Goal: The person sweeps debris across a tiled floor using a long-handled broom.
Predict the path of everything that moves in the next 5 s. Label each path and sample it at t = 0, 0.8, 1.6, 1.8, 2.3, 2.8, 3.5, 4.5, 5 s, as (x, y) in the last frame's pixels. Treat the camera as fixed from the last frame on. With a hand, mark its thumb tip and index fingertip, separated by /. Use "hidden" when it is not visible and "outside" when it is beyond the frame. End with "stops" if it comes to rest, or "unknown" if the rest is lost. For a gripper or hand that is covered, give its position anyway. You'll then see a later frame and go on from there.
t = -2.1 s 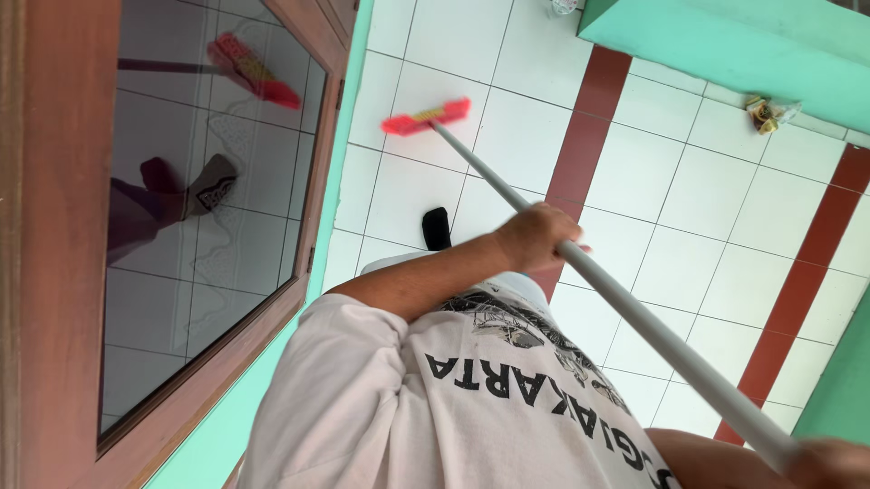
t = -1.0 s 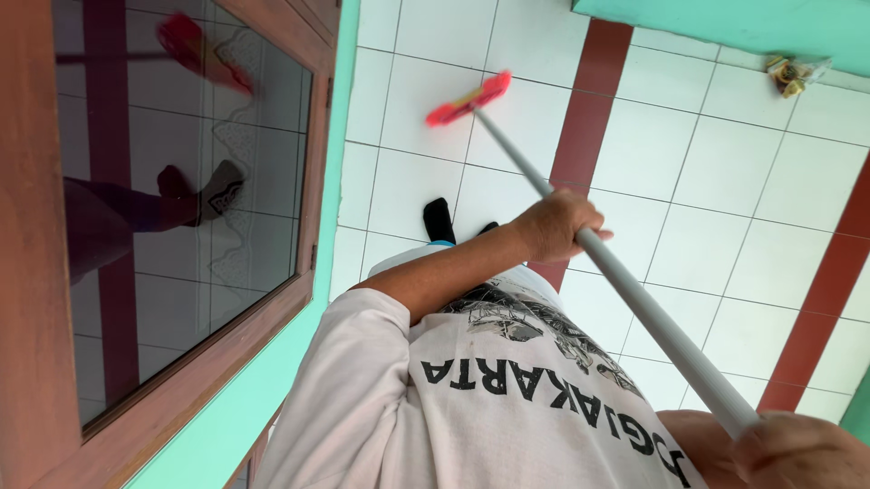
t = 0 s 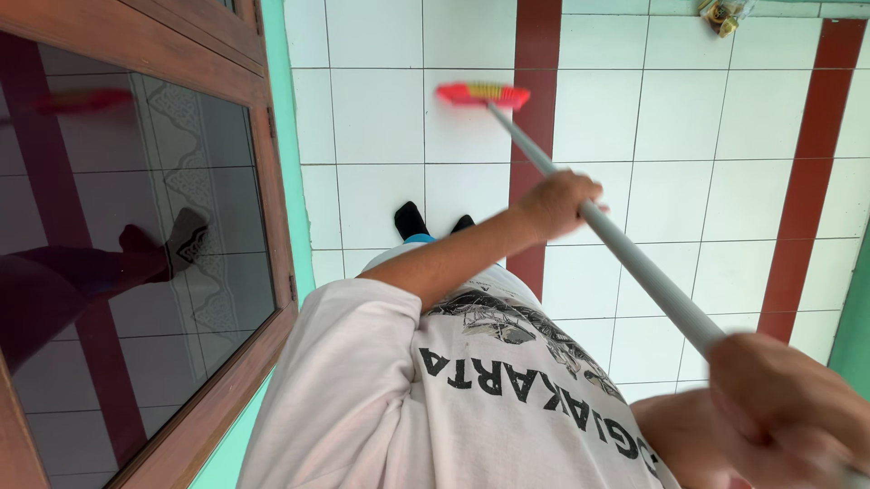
long-handled broom with red head: (541, 162) (475, 215) (435, 181) (359, 92) (288, 27) (273, 28) outside outside outside
left hand: (607, 211)/(584, 210) (566, 247)/(537, 253) (537, 195)/(508, 212) (460, 114)/(440, 131) (427, 92)/(405, 109) (414, 87)/(393, 105) (440, 61)/(420, 78) (370, 13)/(359, 26) outside
right hand: (739, 393)/(734, 404) (764, 454)/(800, 452) (739, 417)/(724, 386) (601, 322)/(588, 299) (411, 175)/(448, 187) (429, 149)/(455, 168) (371, 88)/(419, 130) outside/(323, 46) outside/(307, 47)

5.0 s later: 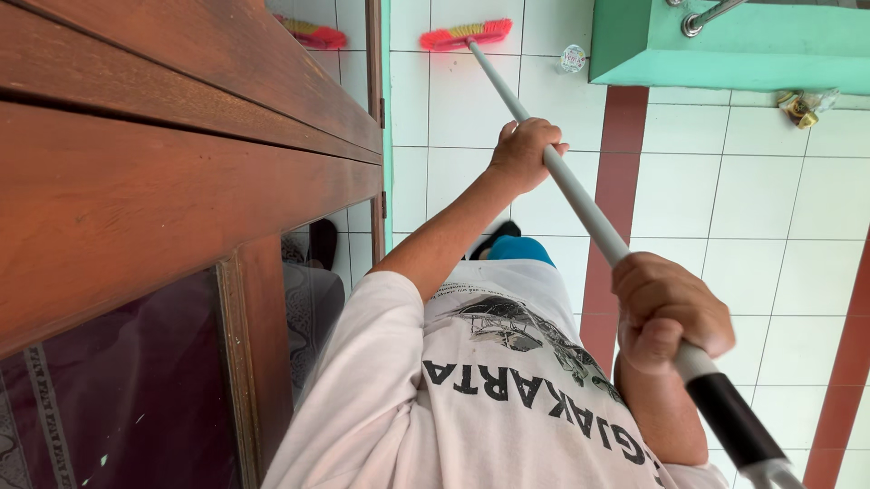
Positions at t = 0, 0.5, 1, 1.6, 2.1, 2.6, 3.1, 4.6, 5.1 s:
long-handled broom with red head: (517, 110) (536, 94) (543, 57) outside outside outside outside outside outside
left hand: (565, 146)/(553, 154) (595, 145)/(579, 152) (615, 130)/(602, 140) (616, 48)/(595, 66) (669, 33)/(641, 48) (665, 46)/(641, 52) (662, 52)/(637, 59) outside outside
right hand: (662, 320)/(652, 326) (780, 356)/(737, 342) (845, 272)/(805, 279) outside outside outside outside outside outside

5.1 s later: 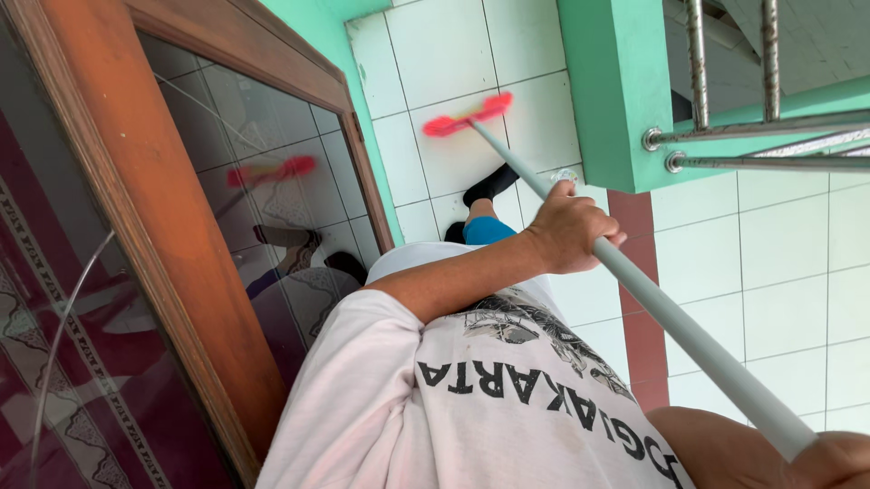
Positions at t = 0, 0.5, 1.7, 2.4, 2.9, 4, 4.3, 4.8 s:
long-handled broom with red head: (536, 183) (464, 93) (584, 32) outside outside outside outside outside
left hand: (613, 239)/(588, 249) (536, 141)/(525, 155) (654, 122)/(629, 137) (672, 90)/(653, 93) (623, 0)/(612, 5) outside outside outside
right hand: (817, 476)/(809, 467) (747, 346)/(727, 341) outside outside outside outside outside outside

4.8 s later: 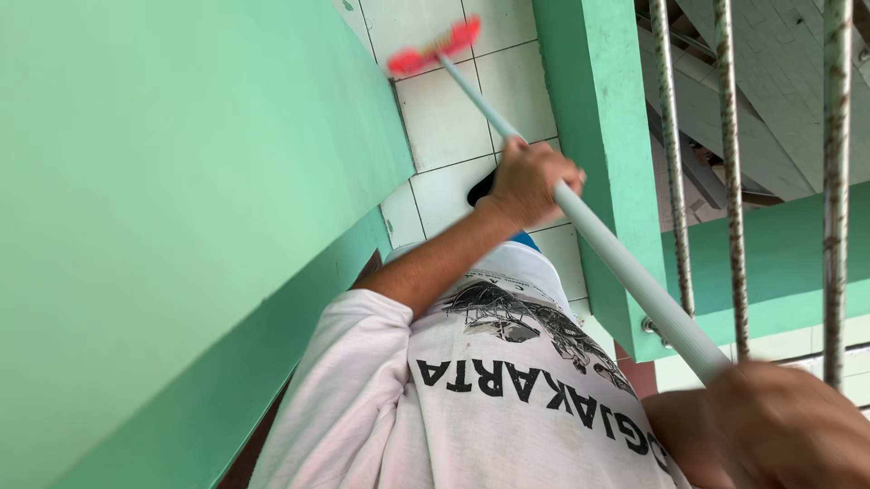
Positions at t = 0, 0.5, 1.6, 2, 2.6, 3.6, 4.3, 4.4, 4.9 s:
long-handled broom with red head: (503, 128) (507, 73) outside outside outside outside outside outside outside
left hand: (578, 179)/(560, 196) (587, 138)/(572, 153) (624, 63)/(612, 81) (641, 43)/(622, 60) (625, 10)/(615, 20) outside outside outside outside
right hand: (728, 451)/(755, 448) (851, 339)/(863, 353) outside outside/(861, 137) outside outside outside outside outside

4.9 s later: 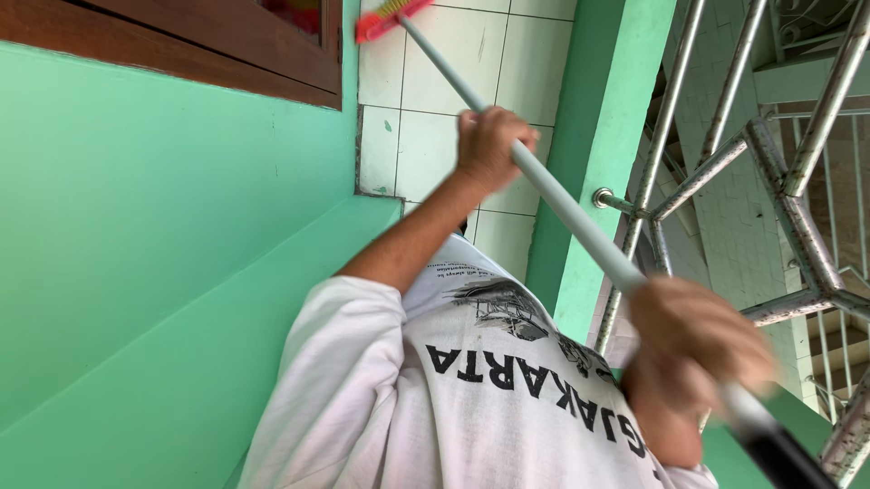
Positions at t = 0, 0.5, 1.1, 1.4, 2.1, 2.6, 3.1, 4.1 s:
long-handled broom with red head: (472, 101) (536, 94) (527, 108) (477, 75) outside outside outside outside
left hand: (533, 151)/(528, 160) (600, 166)/(594, 173) (599, 178)/(594, 186) (543, 129)/(541, 129) (597, 71)/(590, 76) outside outside outside
right hand: (687, 365)/(686, 379) (753, 430)/(756, 442) (792, 450)/(774, 463) (678, 298)/(681, 317) outside outside outside outside

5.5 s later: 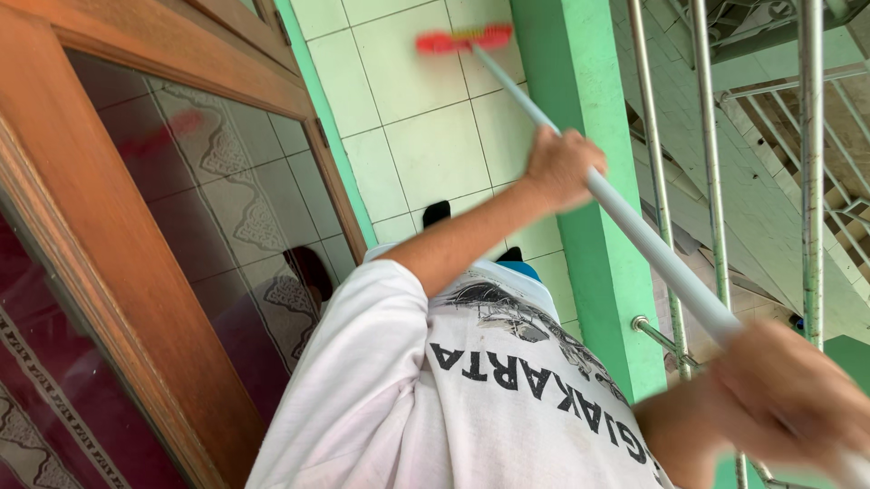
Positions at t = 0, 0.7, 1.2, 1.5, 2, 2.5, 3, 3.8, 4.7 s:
long-handled broom with red head: (538, 117) (447, 128) (434, 113) (401, 86) outside outside outside outside outside
left hand: (595, 178)/(593, 182) (508, 166)/(511, 173) (516, 149)/(520, 155) (480, 116)/(482, 121) (452, 23)/(455, 25) outside outside outside outside
right hand: (811, 410)/(788, 410) (709, 384)/(689, 385) (752, 340)/(718, 334) (664, 245)/(665, 252) (600, 45)/(618, 74) outside outside outside unknown

